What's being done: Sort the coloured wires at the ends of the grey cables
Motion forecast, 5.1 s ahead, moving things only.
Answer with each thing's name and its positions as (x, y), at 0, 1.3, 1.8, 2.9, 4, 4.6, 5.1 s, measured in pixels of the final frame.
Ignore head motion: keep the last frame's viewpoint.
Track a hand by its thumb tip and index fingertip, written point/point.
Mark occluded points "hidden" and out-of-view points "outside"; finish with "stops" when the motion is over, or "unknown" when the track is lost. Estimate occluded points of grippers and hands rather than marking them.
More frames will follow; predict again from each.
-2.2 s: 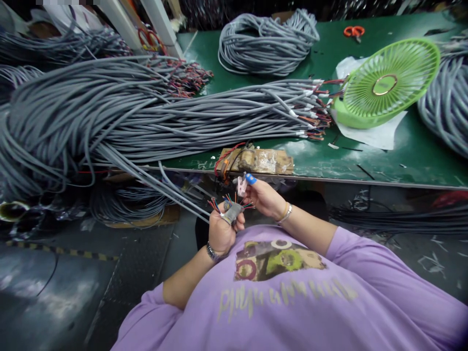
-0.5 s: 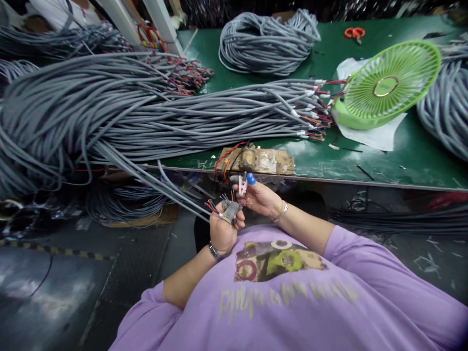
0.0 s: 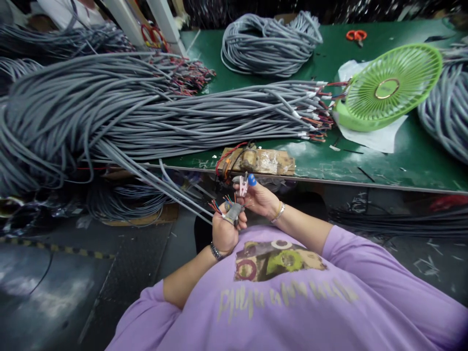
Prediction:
left hand: (239, 204)/(240, 210) (235, 201)/(236, 207) (235, 204)/(236, 210) (242, 207)/(243, 215) (249, 211)/(248, 220) (244, 209)/(245, 218) (245, 211)/(247, 223)
right hand: (245, 172)/(237, 183) (245, 170)/(239, 180) (251, 169)/(239, 181) (247, 197)/(246, 202) (238, 207)/(245, 206) stops

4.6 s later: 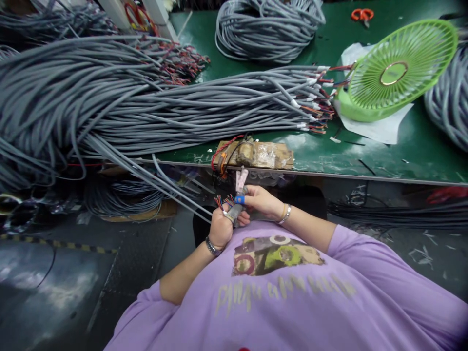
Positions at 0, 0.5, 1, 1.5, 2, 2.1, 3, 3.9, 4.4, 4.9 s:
grey cables with coloured wire ends: (194, 206) (193, 207) (192, 207) (190, 205) (188, 201) (188, 200) (190, 200) (184, 203) stops
left hand: (241, 204)/(242, 213) (242, 206)/(244, 218) (238, 204)/(241, 214) (235, 203)/(238, 211) (230, 204)/(234, 208) (233, 205)/(237, 209) (238, 202)/(240, 208) (234, 206)/(230, 201) (237, 208)/(232, 204) (230, 202)/(236, 209)
right hand: (234, 201)/(240, 200) (236, 201)/(239, 200) (236, 200)/(240, 201) (236, 199)/(241, 198) (247, 180)/(246, 189) (248, 173)/(242, 187) (249, 161)/(237, 180) (245, 167)/(237, 182) (244, 163)/(236, 177) (247, 167)/(236, 183)

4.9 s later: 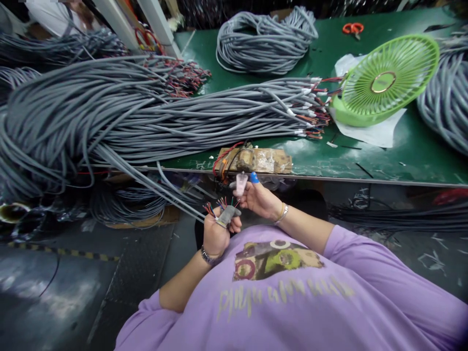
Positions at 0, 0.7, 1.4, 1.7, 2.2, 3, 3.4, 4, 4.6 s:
grey cables with coloured wire ends: (188, 207) (191, 208) (186, 203) (186, 206) (190, 207) (191, 216) stops
left hand: (231, 207)/(237, 213) (234, 205)/(239, 213) (227, 207)/(232, 211) (233, 207)/(235, 206) (238, 209)/(237, 207) (242, 206)/(242, 205) (247, 215)/(242, 207) (239, 208)/(241, 214) (235, 210)/(238, 215)
right hand: (247, 173)/(237, 188) (240, 205)/(241, 203) (244, 186)/(243, 192) (248, 170)/(236, 185) (243, 170)/(235, 183) (244, 206)/(245, 205) (240, 207)/(244, 203) (241, 205)/(247, 206) (239, 209)/(239, 205)

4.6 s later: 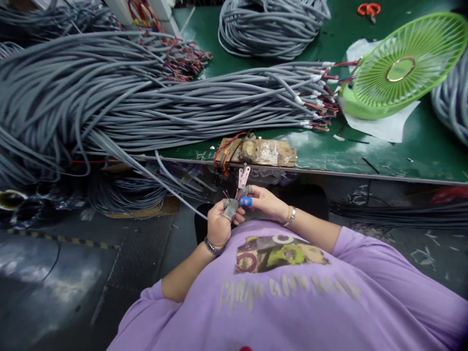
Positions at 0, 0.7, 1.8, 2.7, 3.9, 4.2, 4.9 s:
grey cables with coloured wire ends: (190, 208) (193, 211) (191, 207) (192, 197) (191, 202) stops
left hand: (236, 202)/(239, 208) (247, 207)/(244, 208) (237, 201)/(238, 205) (244, 198)/(241, 205) stops
right hand: (241, 202)/(240, 198) (237, 204)/(244, 201) (238, 197)/(243, 197) (246, 164)/(235, 177) (247, 168)/(243, 178) (245, 169)/(243, 179) (245, 164)/(240, 176)

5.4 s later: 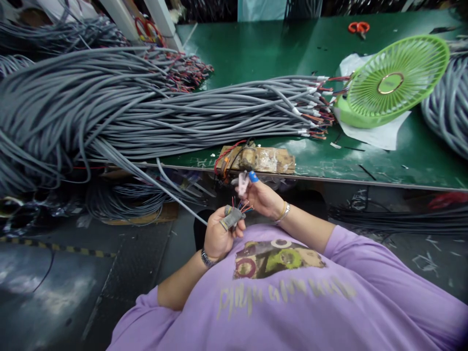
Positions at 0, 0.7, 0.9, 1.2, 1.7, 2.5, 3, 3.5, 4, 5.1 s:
right hand: (248, 171)/(240, 183) (250, 173)/(244, 187) (246, 167)/(238, 183) (247, 167)/(238, 182) (245, 177)/(242, 185) (246, 167)/(239, 181) (253, 168)/(242, 185) (246, 173)/(238, 183) (248, 171)/(239, 183) (245, 205)/(246, 203)

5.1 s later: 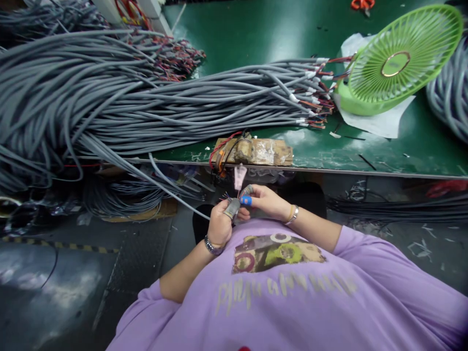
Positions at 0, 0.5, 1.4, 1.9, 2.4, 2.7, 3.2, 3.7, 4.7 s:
left hand: (240, 201)/(242, 206) (239, 204)/(242, 210) (234, 202)/(241, 208) (239, 204)/(242, 211) (235, 203)/(238, 209) (231, 202)/(234, 205) (233, 205)/(236, 209) (228, 204)/(232, 208) (241, 199)/(244, 206)
right hand: (241, 199)/(243, 198) (238, 198)/(244, 197) (238, 199)/(241, 200) (231, 201)/(239, 202) (232, 199)/(239, 199) (235, 200)/(241, 200) (232, 200)/(237, 198) (245, 186)/(243, 188) (246, 158)/(234, 177)

